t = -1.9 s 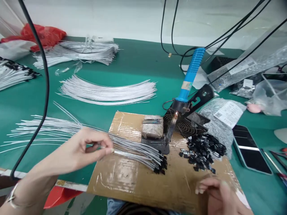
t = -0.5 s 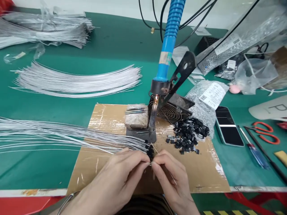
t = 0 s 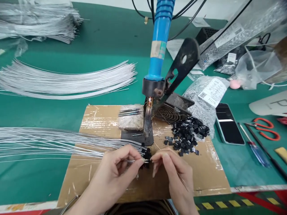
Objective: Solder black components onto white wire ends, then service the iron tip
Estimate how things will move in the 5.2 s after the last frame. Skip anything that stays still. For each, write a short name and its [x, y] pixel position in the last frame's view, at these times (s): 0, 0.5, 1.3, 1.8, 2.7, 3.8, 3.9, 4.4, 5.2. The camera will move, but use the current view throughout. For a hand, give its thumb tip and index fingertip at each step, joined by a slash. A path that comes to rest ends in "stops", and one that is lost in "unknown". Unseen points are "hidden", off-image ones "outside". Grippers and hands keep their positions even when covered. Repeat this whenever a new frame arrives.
left hand: [142, 158]/[139, 168] [141, 156]/[138, 166] [141, 156]/[138, 167] [140, 155]/[139, 168] [139, 155]/[139, 166] [138, 156]/[139, 165] [139, 157]/[139, 166] [139, 157]/[140, 166] [138, 155]/[139, 161]
right hand: [164, 152]/[152, 162] [151, 157]/[144, 158] [151, 158]/[147, 163] [151, 156]/[145, 161] [150, 156]/[144, 161] [149, 156]/[145, 162] [149, 157]/[146, 163] [151, 157]/[146, 163] [164, 156]/[148, 156]

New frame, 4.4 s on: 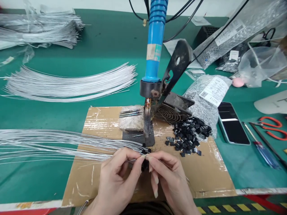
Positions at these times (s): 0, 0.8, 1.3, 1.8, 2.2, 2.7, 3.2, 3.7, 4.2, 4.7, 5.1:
pair of white wires: [70, 153] [71, 154] [70, 155] [69, 156] [71, 155] [72, 153] [74, 152] [74, 151] [74, 150] [74, 147] [73, 147]
thin solder wire: [168, 165] [171, 165] [182, 161] [190, 164] [181, 167] [171, 167] [171, 166] [174, 170] [172, 173] [172, 171] [172, 170]
small black component: hidden [168, 143] [168, 144] [173, 146] [158, 155] [147, 156] [147, 155] [146, 151] [145, 146] [144, 142] [145, 141]
left hand: [140, 158]/[141, 166] [139, 156]/[140, 161] [138, 155]/[140, 158] [138, 158]/[140, 163] [139, 155]/[139, 162] [143, 157]/[144, 165] [143, 156]/[143, 164] [143, 151]/[144, 159] [142, 146]/[142, 153] [141, 141]/[141, 147] [142, 140]/[142, 146]
right hand: [151, 157]/[147, 164] [164, 156]/[148, 157] [168, 146]/[166, 143] [176, 148]/[173, 146] [160, 151]/[156, 151] [150, 153]/[146, 153] [150, 153]/[145, 153] [167, 152]/[160, 138] [161, 154]/[161, 167] [157, 151]/[160, 164] [158, 151]/[161, 164]

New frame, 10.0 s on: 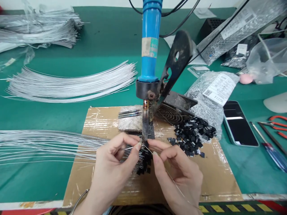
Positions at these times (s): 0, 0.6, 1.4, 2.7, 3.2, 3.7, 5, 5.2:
thin solder wire: [171, 179] [170, 180] [169, 181] [165, 183] stops
right hand: [155, 157]/[158, 167] [154, 158]/[157, 167] [154, 157]/[156, 167] [154, 159]/[154, 167] [154, 158]/[154, 166] stops

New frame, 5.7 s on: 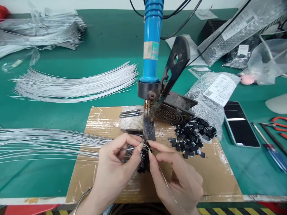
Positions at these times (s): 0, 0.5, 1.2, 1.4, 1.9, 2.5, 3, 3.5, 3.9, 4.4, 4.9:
thin solder wire: [165, 182] [166, 183] [187, 175] [185, 156] [201, 160] [192, 151] [198, 164] [200, 168] [172, 179] [166, 185] [164, 185]
pair of white wires: hidden hidden hidden hidden hidden hidden [60, 107] [36, 107] [36, 133] [41, 153] [53, 157]
left hand: [141, 145]/[142, 151] [142, 146]/[142, 152] [138, 150]/[139, 157] [137, 150]/[138, 157] [109, 111]/[111, 111] [110, 98]/[109, 93] [104, 96]/[102, 97] [87, 101]/[85, 105] [71, 161]/[67, 167] [90, 167]/[87, 175] [116, 178]/[124, 162]
right hand: [155, 153]/[153, 162] [155, 156]/[154, 165] [175, 151]/[173, 151] [189, 155]/[175, 151] [211, 155]/[193, 161] [193, 150]/[183, 162] [189, 151]/[182, 163] [190, 149]/[182, 162] [160, 169]/[154, 166] [137, 173]/[142, 182] [142, 170]/[145, 186]

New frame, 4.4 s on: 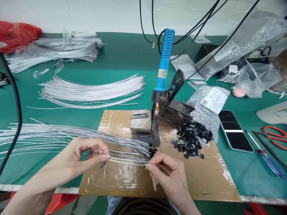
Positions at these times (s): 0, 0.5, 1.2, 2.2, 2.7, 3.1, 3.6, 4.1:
thin solder wire: [170, 175] [169, 174] [177, 163] [173, 163] [173, 161] [174, 161] [176, 159] [176, 162]
pair of white wires: [75, 139] [83, 144] [95, 141] stops
left hand: [108, 156]/[105, 162] [128, 168]/[134, 156] [149, 154]/[145, 163] [149, 153]/[147, 164] [148, 155]/[145, 166] [148, 154]/[147, 164] [148, 153]/[148, 163] [149, 150]/[148, 158]
right hand: [146, 164]/[149, 173] [151, 161]/[153, 175] [178, 151]/[162, 157] [155, 154]/[151, 157] [156, 154]/[153, 161] [157, 153]/[151, 157] [158, 152]/[152, 154] [158, 152]/[151, 150]

